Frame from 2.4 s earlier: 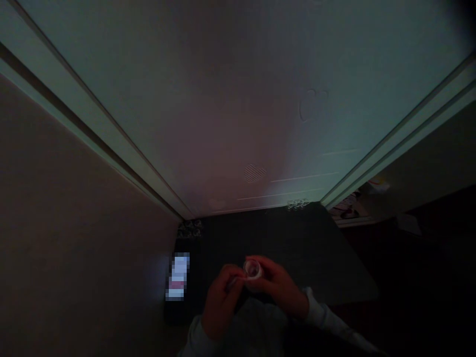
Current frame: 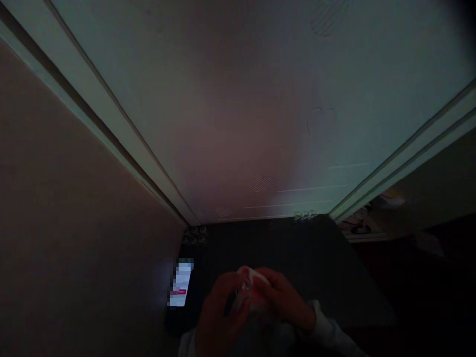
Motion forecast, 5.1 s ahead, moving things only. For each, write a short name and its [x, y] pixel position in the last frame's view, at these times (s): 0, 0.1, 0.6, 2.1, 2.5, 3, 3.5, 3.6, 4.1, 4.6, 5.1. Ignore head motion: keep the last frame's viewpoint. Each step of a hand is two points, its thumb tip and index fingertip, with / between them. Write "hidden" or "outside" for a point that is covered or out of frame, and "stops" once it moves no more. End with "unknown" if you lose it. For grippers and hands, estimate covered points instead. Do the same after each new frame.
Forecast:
small clear stemmed glass: [242, 289] [245, 288] [232, 279] hidden hidden [252, 277] [247, 282] [247, 283] [248, 283] [249, 276] [248, 280]
pink and white checked cloth: [256, 291] [258, 288] [252, 287] [259, 281] [256, 276] [264, 278] [262, 295] [265, 300] [263, 290] [266, 268] [263, 273]
left hand: [242, 298]/[246, 283] [243, 300]/[250, 283] [221, 272]/[212, 260] [250, 276]/[246, 265] [253, 280]/[251, 263] [255, 284]/[250, 272] [248, 288]/[244, 272] [248, 290]/[244, 273] [248, 293]/[243, 277] [246, 286]/[239, 276] [249, 285]/[243, 275]
right hand: [253, 279]/[246, 282] [255, 279]/[248, 280] [261, 267]/[254, 273] [260, 270]/[259, 268] [255, 283]/[251, 264] [258, 280]/[261, 264] [263, 283]/[258, 268] [262, 286]/[258, 273] [263, 282]/[259, 263] [278, 254]/[267, 252] [269, 272]/[264, 287]

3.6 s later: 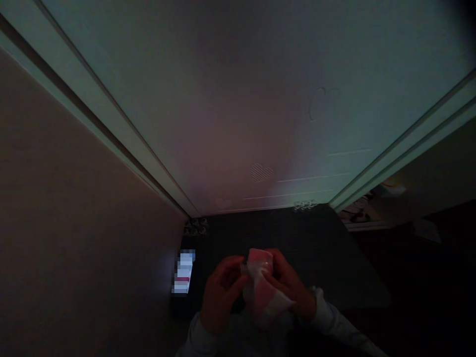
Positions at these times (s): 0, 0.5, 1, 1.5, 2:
pink and white checked cloth: [264, 286] [262, 276] [265, 255] [262, 260] hidden
left hand: [247, 276]/[243, 260] [247, 279]/[242, 265] [245, 273]/[238, 263] [248, 272]/[243, 262] [258, 285]/[256, 271]
right hand: [261, 272]/[257, 261] [262, 269]/[258, 250] [277, 242]/[266, 240] [267, 259]/[263, 274] unknown

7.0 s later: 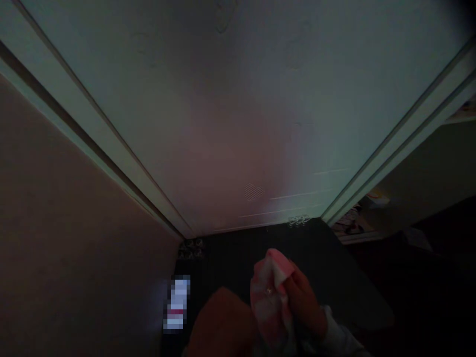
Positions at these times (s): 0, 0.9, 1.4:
small clear stemmed glass: [264, 292] [255, 282] [262, 273]
pink and white checked cloth: [272, 290] [269, 275] [269, 270]
left hand: [260, 284]/[265, 273] [249, 293]/[252, 275] [260, 292]/[266, 291]
right hand: [277, 270]/[273, 275] [269, 291]/[260, 274] [266, 277]/[260, 273]

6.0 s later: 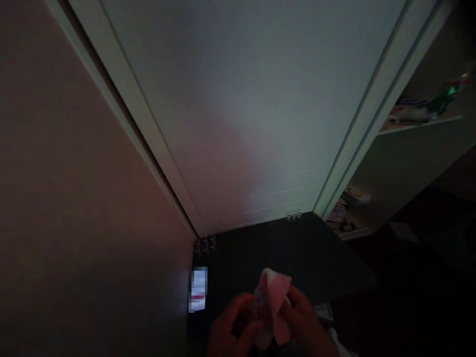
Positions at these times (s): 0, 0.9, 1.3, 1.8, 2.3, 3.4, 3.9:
small clear stemmed glass: [257, 306] [280, 255] [287, 239] [273, 239] [272, 236] [269, 230] [263, 233]
pink and white checked cloth: [273, 300] [294, 249] [298, 233] [286, 233] [286, 232] [282, 226] [275, 229]
left hand: [260, 326]/[257, 304] [284, 255]/[275, 253] [282, 232]/[286, 250] [261, 226]/[276, 255] [274, 237]/[265, 231] [263, 220]/[266, 234] [257, 223]/[260, 239]
right hand: [273, 294]/[265, 292] [290, 246]/[284, 246] [295, 236]/[289, 236] [282, 237]/[278, 238] [282, 231]/[278, 231] [279, 229]/[277, 232] [272, 232]/[270, 235]

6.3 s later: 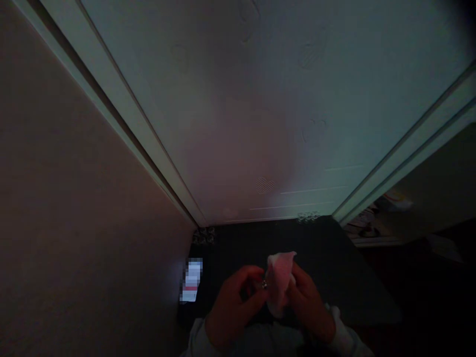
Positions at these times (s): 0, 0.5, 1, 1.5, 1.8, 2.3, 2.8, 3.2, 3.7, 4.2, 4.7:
small clear stemmed glass: [264, 285] [271, 279] [262, 272] [273, 270] [267, 269] [258, 270] [250, 265] [258, 275] [249, 268] [252, 267] [248, 271]
pink and white checked cloth: [280, 279] [286, 275] [277, 275] [269, 274] [265, 283] [265, 278] [268, 275] [261, 268] [271, 287] stops
left hand: [264, 288]/[264, 274] [271, 291]/[272, 282] [259, 283]/[259, 269] [267, 292]/[273, 276] [249, 277]/[256, 278] [257, 279]/[257, 281] [241, 270]/[240, 273] [251, 280]/[250, 281] [246, 269]/[244, 274] [246, 271]/[245, 278] [243, 276]/[241, 283]

